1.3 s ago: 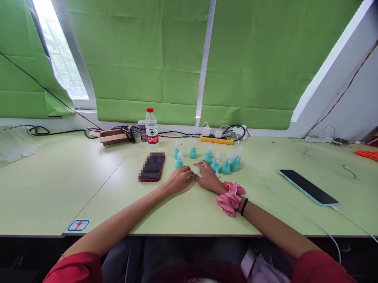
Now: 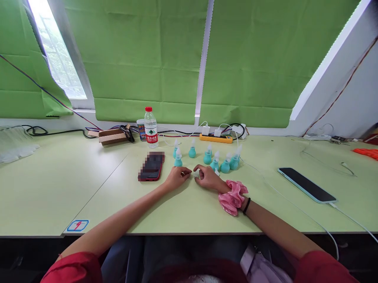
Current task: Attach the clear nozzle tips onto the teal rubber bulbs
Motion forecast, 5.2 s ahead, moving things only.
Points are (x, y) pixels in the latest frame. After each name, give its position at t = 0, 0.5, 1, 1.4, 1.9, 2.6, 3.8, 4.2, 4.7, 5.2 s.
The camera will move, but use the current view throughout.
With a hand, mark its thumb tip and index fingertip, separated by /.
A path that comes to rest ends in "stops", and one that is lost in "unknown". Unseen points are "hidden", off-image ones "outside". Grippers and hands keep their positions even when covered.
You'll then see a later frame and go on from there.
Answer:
left hand: (189, 175)/(193, 173) (190, 174)/(192, 173) (191, 174)/(192, 173) (191, 173)/(193, 175) (190, 175)/(194, 173) (192, 170)/(194, 177) (191, 171)/(194, 175) (192, 173)/(191, 172) (192, 173)/(192, 171) (192, 171)/(196, 165)
right hand: (198, 178)/(194, 173) (197, 176)/(193, 173) (196, 174)/(195, 174) (196, 173)/(196, 173) (196, 173)/(196, 173) (193, 173)/(193, 172) (196, 171)/(194, 170) (202, 162)/(202, 161) unknown

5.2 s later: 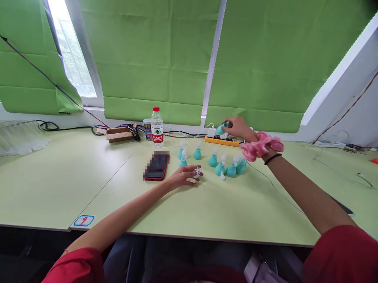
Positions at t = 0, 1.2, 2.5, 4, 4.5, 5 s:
teal rubber bulb: (221, 130) (208, 178) (213, 184) (194, 180) (197, 184) (199, 171)
clear nozzle tip: (197, 172) (200, 173) (202, 175) (202, 177) stops
left hand: (198, 173)/(202, 167) (198, 172)/(200, 173) (205, 177)/(206, 179) (202, 184)/(198, 181) stops
right hand: (223, 123)/(223, 122) (207, 179)/(206, 177) (204, 173)/(204, 178) (208, 175)/(207, 175) (208, 182)/(208, 181) (205, 177)/(207, 181)

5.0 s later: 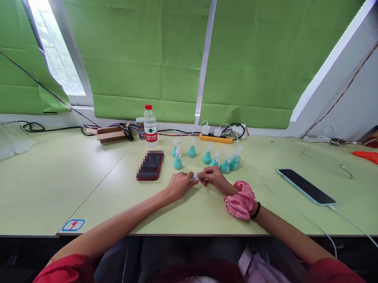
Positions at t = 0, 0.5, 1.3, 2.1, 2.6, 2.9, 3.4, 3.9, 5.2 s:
teal rubber bulb: (177, 164) (177, 164) (186, 173) (196, 176) (195, 179) (196, 181) (197, 178) stops
teal rubber bulb: (193, 169) (194, 156) stops
clear nozzle tip: (196, 177) (196, 148) stops
clear nozzle tip: (178, 155) (180, 159) (184, 164) (188, 170) (186, 177) (187, 178) (188, 176) (189, 174) hidden
small white cap: hidden hidden (182, 159) (184, 167) (180, 167) (181, 167) hidden hidden hidden
left hand: (198, 181)/(192, 181) (187, 164)/(185, 153) (187, 165)/(185, 163) (186, 163)/(188, 168) (182, 161)/(184, 169) (186, 166)/(181, 173) (185, 166)/(184, 165) (190, 173)/(192, 173) (190, 172)/(190, 173)
right hand: (199, 175)/(201, 179) (194, 143)/(198, 147) (189, 181)/(189, 172) (191, 178)/(191, 176) (191, 182)/(191, 179) (191, 184)/(191, 181) (193, 180)/(192, 177) (193, 178)/(194, 175) (193, 177)/(195, 174)

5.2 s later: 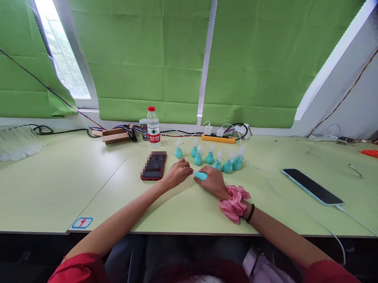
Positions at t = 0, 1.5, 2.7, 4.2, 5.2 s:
clear nozzle tip: hidden hidden (196, 167) (191, 174) (190, 172)
left hand: (193, 172)/(193, 173) (193, 174)/(197, 170) (188, 174)/(191, 174) (194, 166)/(187, 178) (191, 175)/(194, 170)
right hand: (196, 177)/(198, 174) (195, 177)/(197, 175) (197, 170)/(198, 172) (193, 176)/(192, 181) (200, 166)/(200, 164)

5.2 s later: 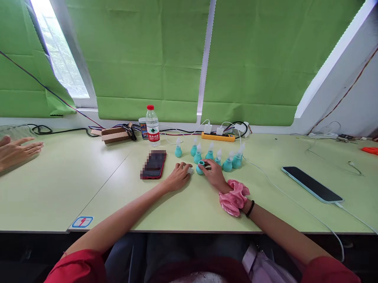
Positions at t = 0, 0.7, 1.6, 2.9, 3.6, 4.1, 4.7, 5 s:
teal rubber bulb: (217, 161) (217, 161) (217, 154) (203, 173) (201, 175) (200, 175) (201, 170) (201, 172)
right hand: (200, 165)/(200, 162) (214, 156)/(217, 146) (215, 158)/(213, 146) (198, 171)/(197, 169) (196, 173)/(196, 173) (194, 173)/(194, 170) (196, 171)/(196, 166) (196, 171)/(196, 165)

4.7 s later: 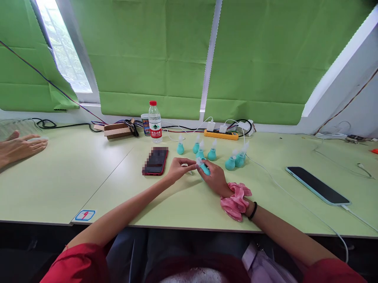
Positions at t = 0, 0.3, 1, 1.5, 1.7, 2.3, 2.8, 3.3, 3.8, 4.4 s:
left hand: (197, 166)/(197, 165) (198, 167)/(198, 167) (197, 166)/(194, 172) (197, 165)/(195, 170) (198, 164)/(195, 170) (198, 165)/(198, 167) (194, 166)/(194, 168) (190, 163)/(189, 166) (184, 168)/(185, 169) (197, 165)/(190, 175)
right hand: (199, 168)/(199, 164) (199, 169)/(199, 163) (199, 170)/(197, 164) (198, 170)/(198, 164) (199, 170)/(199, 164) (200, 167)/(201, 160) (198, 169)/(198, 161) (201, 162)/(197, 165) (197, 171)/(203, 174) (195, 177)/(194, 176)

